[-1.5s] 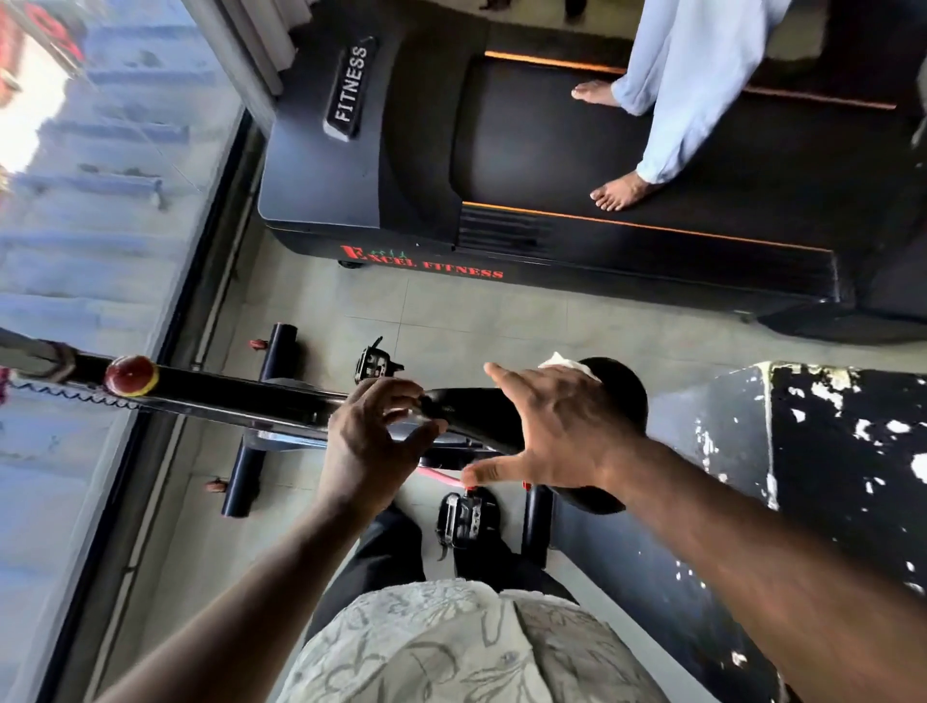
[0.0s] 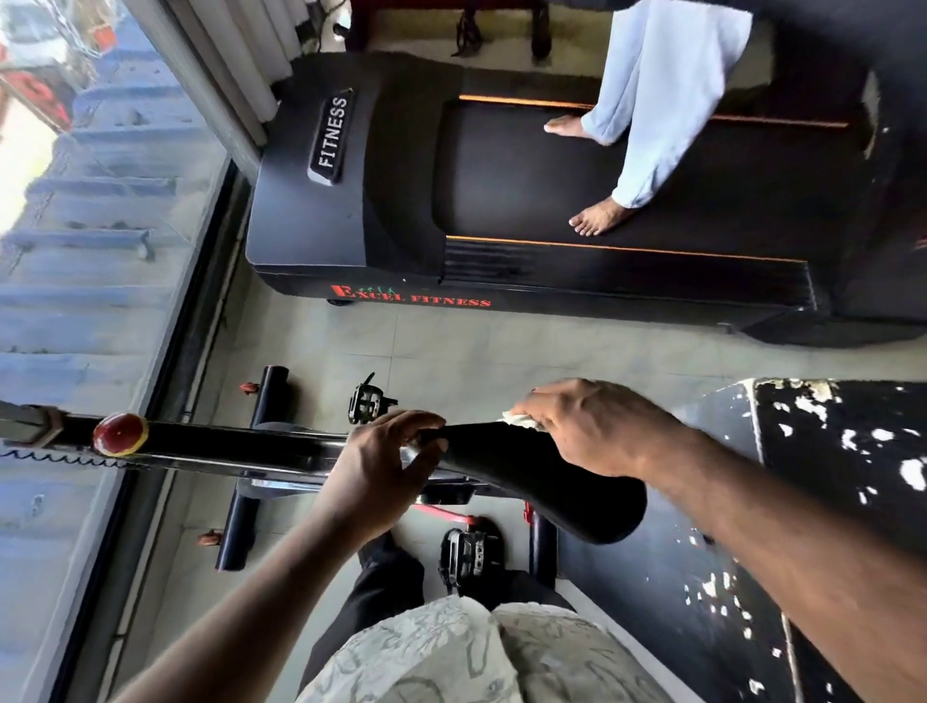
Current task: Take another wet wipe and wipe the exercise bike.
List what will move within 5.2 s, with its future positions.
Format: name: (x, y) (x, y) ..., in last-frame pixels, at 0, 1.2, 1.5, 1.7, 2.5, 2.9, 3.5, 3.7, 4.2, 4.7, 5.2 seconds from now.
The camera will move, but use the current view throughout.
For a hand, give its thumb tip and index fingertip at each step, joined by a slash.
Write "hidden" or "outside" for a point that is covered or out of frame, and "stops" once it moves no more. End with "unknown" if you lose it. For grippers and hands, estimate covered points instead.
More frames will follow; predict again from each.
white wet wipe: (521, 420) (646, 482) (642, 526) (645, 518) (532, 514) (457, 487) (372, 448) (452, 387) (426, 440) (430, 432) (533, 410)
left hand: (439, 440)/(443, 422) (460, 443)/(450, 431) (461, 444)/(453, 429) (462, 444)/(456, 429) (450, 432)/(451, 428) (422, 402)/(423, 404) (383, 373)/(390, 375) (374, 362)/(381, 366) (357, 390)/(367, 391) (377, 410)/(388, 409) (444, 446)/(448, 412)
right hand: (561, 415)/(534, 421) (659, 514)/(649, 482) (635, 540)/(633, 518) (632, 528)/(632, 517) (518, 518)/(525, 517) (456, 487)/(460, 486) (387, 444)/(387, 430) (464, 431)/(445, 417) (474, 465)/(433, 438) (441, 477)/(416, 441) (482, 478)/(513, 400)

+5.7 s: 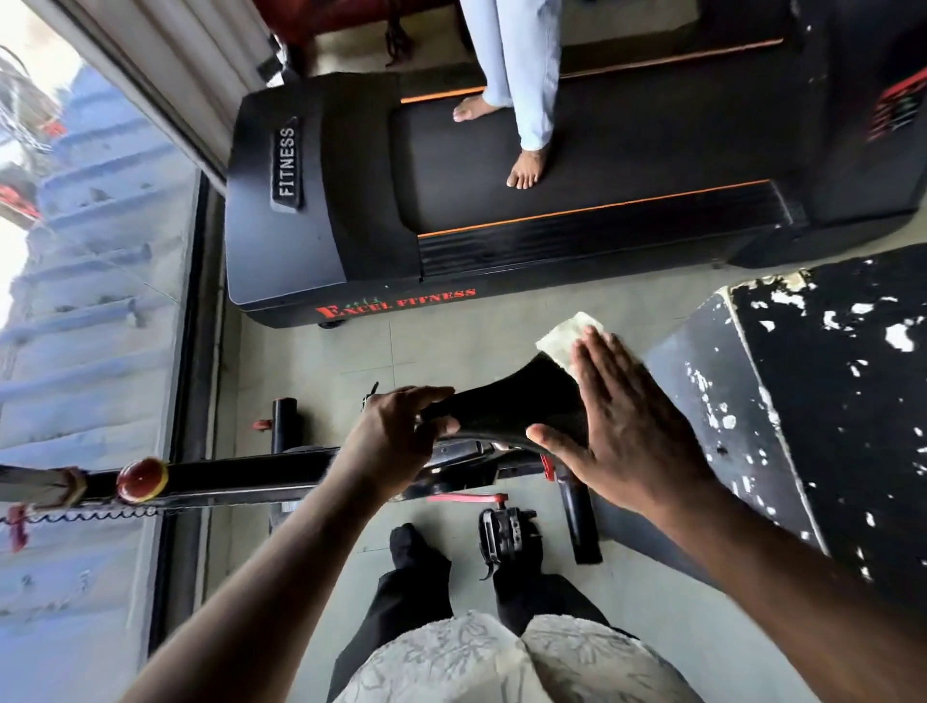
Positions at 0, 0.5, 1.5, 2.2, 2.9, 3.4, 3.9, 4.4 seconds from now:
white wet wipe: (571, 342) (555, 341) (614, 384) (565, 352) (417, 467) outside outside outside
left hand: (450, 418)/(451, 383) (442, 434)/(442, 384) (446, 434)/(468, 387) (441, 436)/(451, 392) (311, 539)/(305, 505) outside outside outside
right hand: (531, 420)/(586, 338) (479, 412)/(561, 349) (525, 444)/(620, 391) (562, 400)/(543, 389) (391, 439)/(387, 443) outside outside outside

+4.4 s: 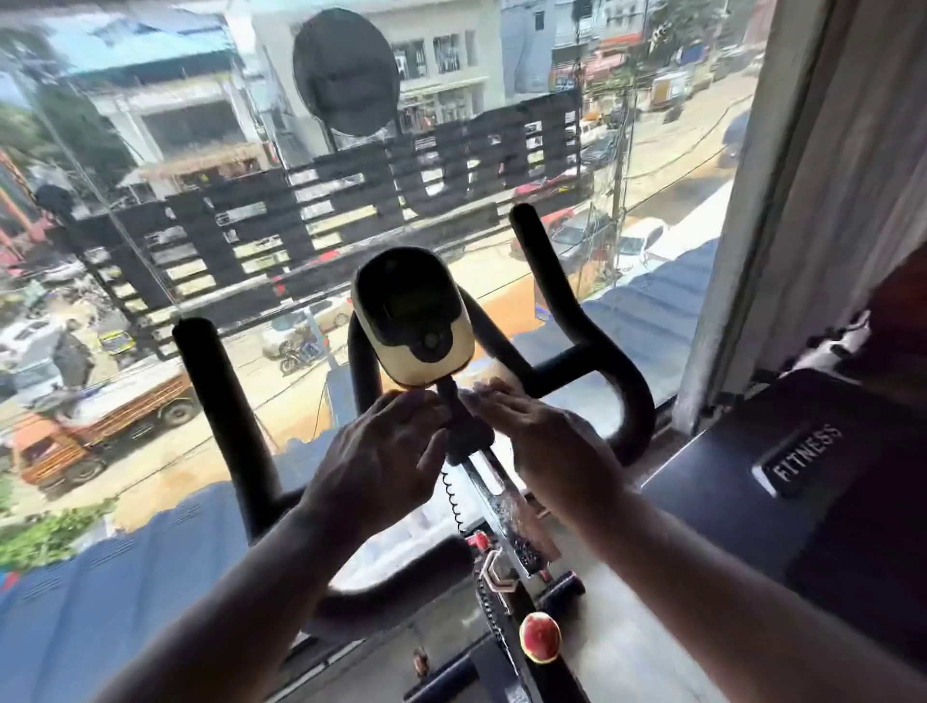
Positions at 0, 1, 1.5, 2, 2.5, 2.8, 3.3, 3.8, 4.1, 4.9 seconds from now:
white wet wipe: (478, 388) (544, 370) (506, 334) (474, 314) (473, 301) (489, 303) (569, 338) (538, 359) (550, 348) (541, 409)
left hand: (439, 430)/(445, 412) (476, 424)/(472, 389) (475, 423)/(473, 389) (470, 425)/(471, 392) (469, 425)/(473, 394) (470, 424)/(473, 393) (470, 424)/(472, 391) (479, 417)/(474, 396) (479, 416)/(474, 396) (466, 413)/(457, 407)
right hand: (529, 417)/(484, 385) (546, 335)/(534, 328) (520, 334)/(505, 340) (495, 328)/(479, 334) (490, 324)/(469, 312) (502, 306)/(478, 285) (605, 357)/(562, 336) (589, 373)/(546, 352) (580, 355)/(553, 361) (535, 400)/(558, 395)

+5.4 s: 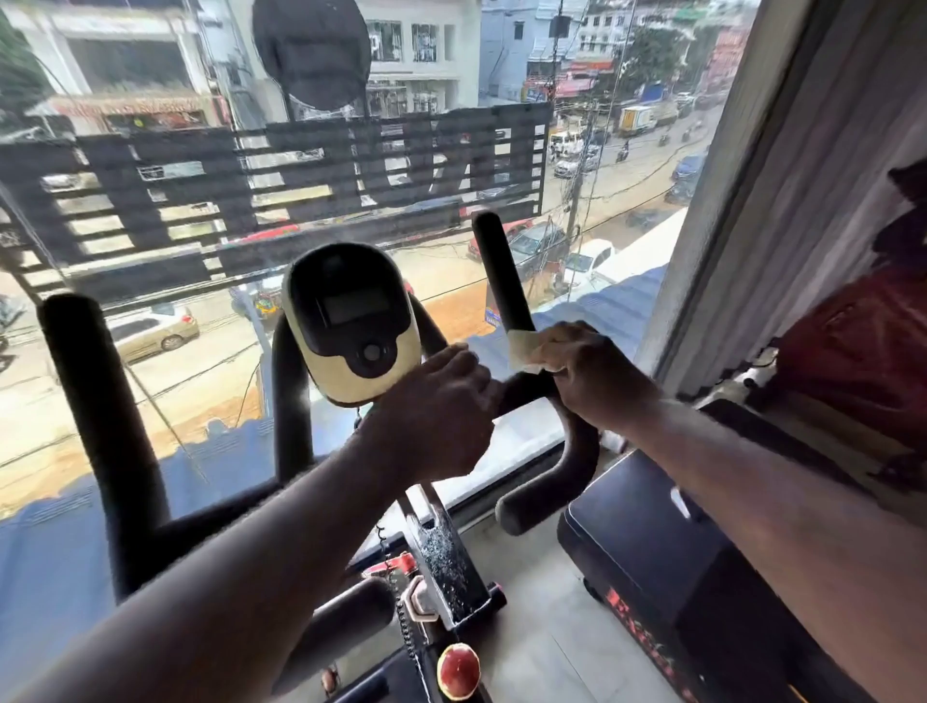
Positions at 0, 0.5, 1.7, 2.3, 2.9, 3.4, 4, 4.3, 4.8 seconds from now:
white wet wipe: (527, 351) (534, 362) (490, 283) (481, 208) (477, 216) (486, 210) (537, 334) (493, 235) (482, 225)
right hand: (566, 373)/(533, 358) (548, 364)/(530, 367) (524, 291)/(489, 285) (488, 217)/(468, 223) (474, 216)/(464, 225) (488, 228)/(487, 211) (548, 342)/(539, 330) (505, 245)/(499, 243) (509, 239)/(483, 232)

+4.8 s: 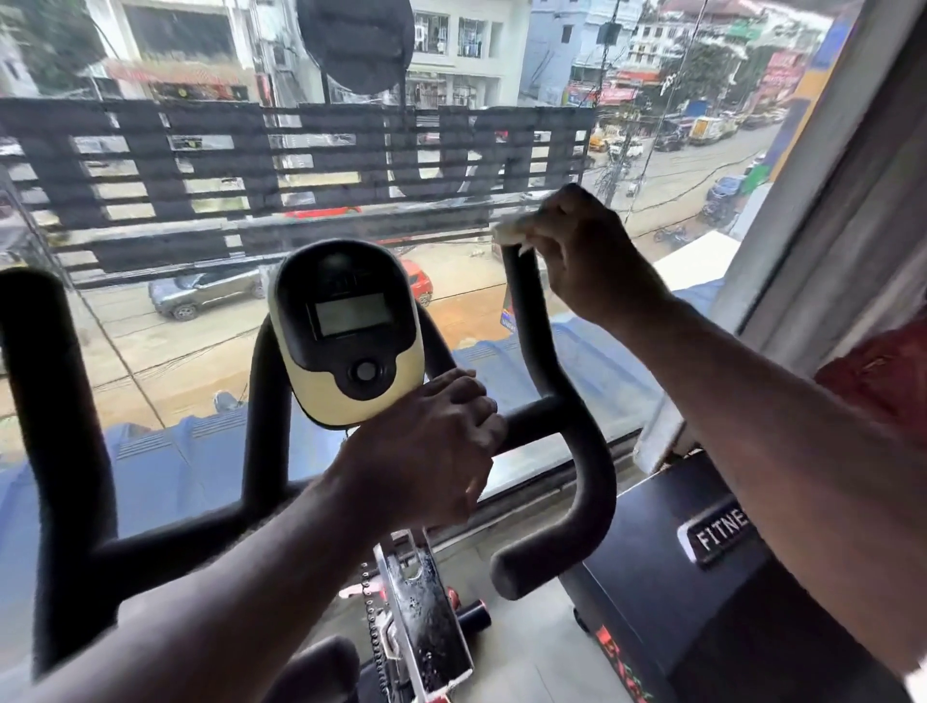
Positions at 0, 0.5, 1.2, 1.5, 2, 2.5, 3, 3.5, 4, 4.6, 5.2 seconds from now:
white wet wipe: (511, 233) (532, 375) (551, 387) (562, 395) (569, 471) (559, 496) (505, 540) (484, 580) (485, 561) (519, 594) (608, 493)
right hand: (540, 252)/(511, 241) (560, 382)/(540, 395) (571, 411)/(561, 403) (576, 409)/(570, 397) (583, 478)/(565, 483) (577, 476)/(569, 481) (524, 556)/(510, 547) (526, 609)/(505, 584) (508, 582)/(493, 543) (509, 609)/(536, 578) (596, 544)/(614, 508)

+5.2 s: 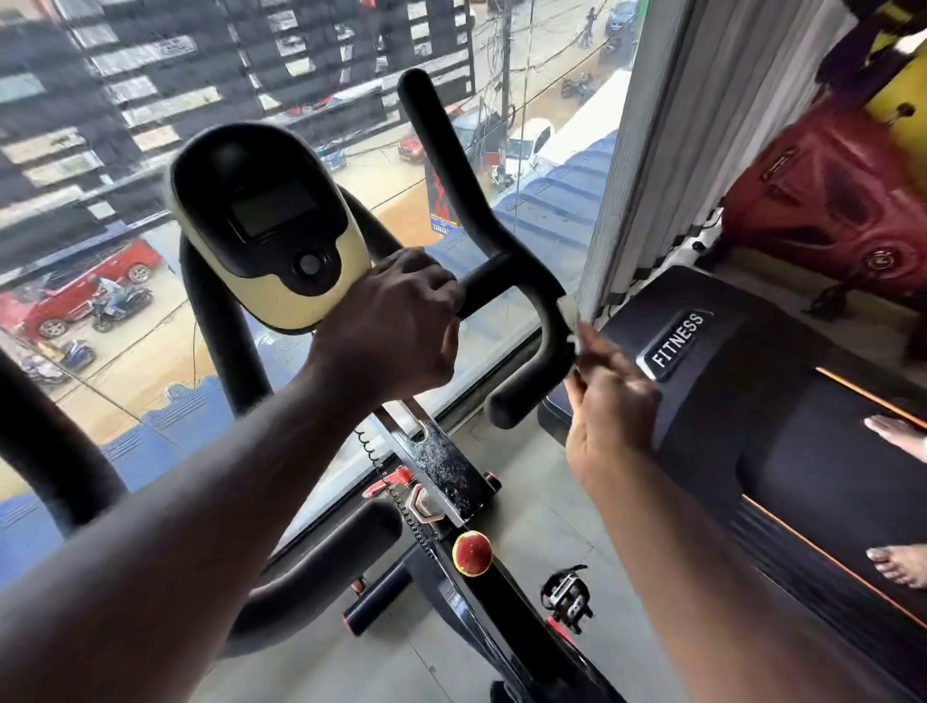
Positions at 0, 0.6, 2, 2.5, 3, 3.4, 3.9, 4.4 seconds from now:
white wet wipe: (569, 322) (533, 344) (523, 192) (493, 150) (544, 255) (458, 117) (485, 256) (370, 336)
left hand: (445, 319)/(441, 307) (447, 312)/(441, 305) (446, 311)/(441, 305) (446, 307)/(444, 305) (445, 311)/(447, 310) (446, 309)/(446, 315) (443, 337)/(433, 346) (249, 459)/(248, 427)
right hand: (569, 368)/(577, 333) (577, 343)/(536, 328) (515, 209)/(499, 186) (489, 175)/(477, 154) (534, 261)/(520, 261) (462, 167)/(429, 185) (514, 262)/(477, 247) (386, 351)/(362, 347)

